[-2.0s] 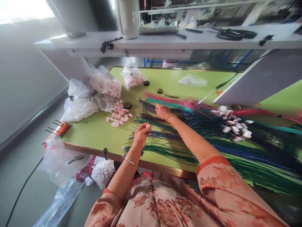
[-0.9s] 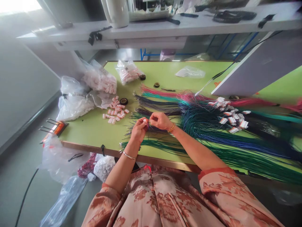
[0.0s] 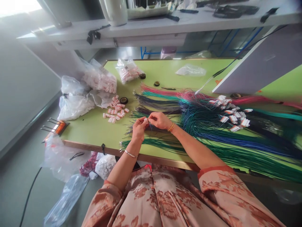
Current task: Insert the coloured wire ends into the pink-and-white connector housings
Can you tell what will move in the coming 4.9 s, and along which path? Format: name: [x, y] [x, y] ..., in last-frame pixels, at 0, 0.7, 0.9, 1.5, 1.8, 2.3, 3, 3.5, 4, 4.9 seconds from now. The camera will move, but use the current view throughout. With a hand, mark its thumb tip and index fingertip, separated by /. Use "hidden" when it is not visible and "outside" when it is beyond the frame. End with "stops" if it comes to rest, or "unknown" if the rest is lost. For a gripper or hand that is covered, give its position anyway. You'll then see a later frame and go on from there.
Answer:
grey wire: hidden hidden hidden hidden [150, 96] [136, 96] [151, 115] [152, 116] [150, 117] hidden
right hand: [149, 121]/[149, 122] [152, 119]/[152, 121] [154, 110]/[154, 112] [154, 100]/[154, 102] [152, 99]/[151, 100] [136, 99]/[136, 100] [153, 116]/[153, 118] [152, 116]/[153, 119] [151, 117]/[151, 119] [152, 103]/[153, 105]

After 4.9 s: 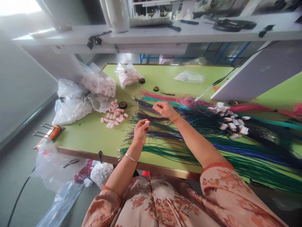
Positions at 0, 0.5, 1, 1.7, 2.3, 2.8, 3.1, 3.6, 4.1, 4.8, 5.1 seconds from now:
teal wire: hidden [155, 99] [146, 97] [152, 113] [154, 118] [155, 118] [154, 118] [165, 114] stops
left hand: [149, 123]/[147, 121] [150, 123]/[148, 122] [150, 124]/[149, 122] [150, 121]/[147, 120] [153, 120]/[150, 119] [155, 119]/[151, 118] [155, 119]/[152, 117] [153, 118]/[150, 116] [155, 118]/[153, 118] stops
right hand: [153, 109]/[153, 111] [156, 100]/[155, 101] [147, 99]/[146, 100] [152, 116]/[153, 116] [156, 120]/[156, 120] [157, 120]/[156, 121] [155, 120]/[155, 121] [158, 96]/[157, 96] stops

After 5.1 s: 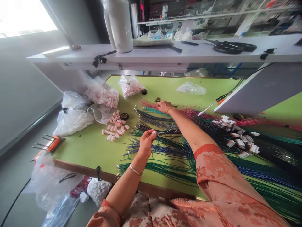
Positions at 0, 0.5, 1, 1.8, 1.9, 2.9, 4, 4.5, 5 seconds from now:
pink-and-white connector housing: [154, 133] [154, 133] [154, 133] [153, 132] [153, 131] [154, 133] [199, 115] [217, 123] hidden
pink wire: hidden [158, 102] [150, 102] [155, 118] [157, 126] [170, 125] hidden hidden hidden
left hand: [157, 133]/[155, 131] [157, 133]/[155, 131] [156, 133]/[154, 131] [155, 132]/[153, 129] [156, 132]/[153, 129] [157, 133]/[153, 131] [147, 128]/[150, 125] [150, 128]/[155, 127] [114, 136]/[117, 132]
right hand: [158, 107]/[158, 107] [158, 105]/[158, 104] [151, 104]/[151, 101] [155, 122]/[155, 122] [158, 128]/[158, 128] [157, 133]/[158, 134] [196, 119]/[203, 110] [215, 129]/[216, 124] [157, 161]/[156, 161]

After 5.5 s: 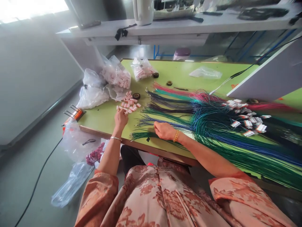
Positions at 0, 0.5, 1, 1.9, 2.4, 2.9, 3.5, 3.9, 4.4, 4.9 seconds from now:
pink-and-white connector housing: [121, 110] [132, 119] [137, 121] [138, 126] [142, 124] [144, 125] [145, 127] [145, 128] [144, 128] [142, 130]
blue wire: [154, 125] [154, 122] [148, 121] [145, 125] [149, 125] [150, 127] [149, 127] [149, 128] [148, 130] hidden
left hand: [127, 114]/[127, 112] [134, 121]/[134, 117] [139, 120]/[138, 118] [144, 125]/[142, 126] [144, 126]/[143, 120] [145, 126]/[145, 123] [148, 127]/[146, 126] [147, 127]/[145, 127] [147, 128]/[144, 128] [144, 130]/[142, 130]
right hand: [156, 130]/[155, 129] [156, 127]/[157, 128] [148, 123]/[149, 126] [147, 128]/[148, 131] [150, 128]/[153, 131] [152, 131]/[152, 133] [151, 133]/[153, 135] [149, 131]/[150, 135] [148, 133]/[150, 135] [150, 120]/[150, 122]

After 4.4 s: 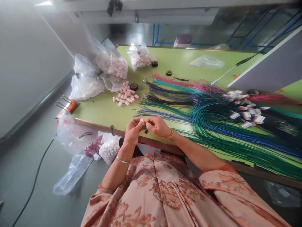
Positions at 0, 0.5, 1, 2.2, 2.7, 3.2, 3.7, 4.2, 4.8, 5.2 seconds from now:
pink-and-white connector housing: [142, 120] [139, 122] [139, 123] [145, 116] stops
dark green wire: hidden hidden [150, 104] [149, 117] [149, 117] [149, 116] hidden hidden hidden hidden
black wire: hidden hidden hidden hidden hidden hidden hidden hidden [161, 90] [145, 92]
left hand: [145, 120]/[142, 120] [141, 122]/[140, 122] [140, 123]/[140, 122] [146, 117]/[144, 115] [148, 116]/[145, 117] [150, 116]/[147, 116] [147, 115]/[145, 115] stops
right hand: [146, 125]/[148, 127] [147, 111]/[148, 114] [151, 106]/[150, 106] [150, 120]/[152, 121] [148, 119]/[150, 121] [149, 118]/[151, 120] [160, 103]/[158, 105] [160, 102]/[158, 102] [161, 92]/[164, 93] [144, 93]/[146, 93]

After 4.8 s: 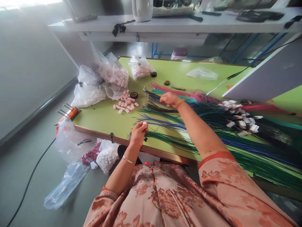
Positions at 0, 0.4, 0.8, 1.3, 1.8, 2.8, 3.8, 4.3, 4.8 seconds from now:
pink-and-white connector housing: [145, 124] [146, 124] [146, 122] [148, 122] [149, 123] [152, 122] [151, 122] stops
black wire: [160, 100] [145, 101] [150, 117] [153, 123] [153, 123] [155, 122] hidden hidden hidden
grey wire: hidden hidden hidden hidden hidden hidden [160, 104] [154, 101] [151, 110]
left hand: [147, 124]/[145, 123] [147, 123]/[145, 123] [149, 123]/[146, 122] [150, 123]/[147, 121] [152, 123]/[148, 122] [155, 121]/[151, 120] [153, 121]/[150, 120] stops
right hand: [160, 101]/[163, 102] [144, 102]/[146, 103] [150, 119]/[151, 120] [154, 126]/[155, 126] [152, 126]/[155, 128] [154, 125]/[157, 128] [160, 107]/[160, 108] [155, 103]/[154, 104] [152, 112]/[152, 113]

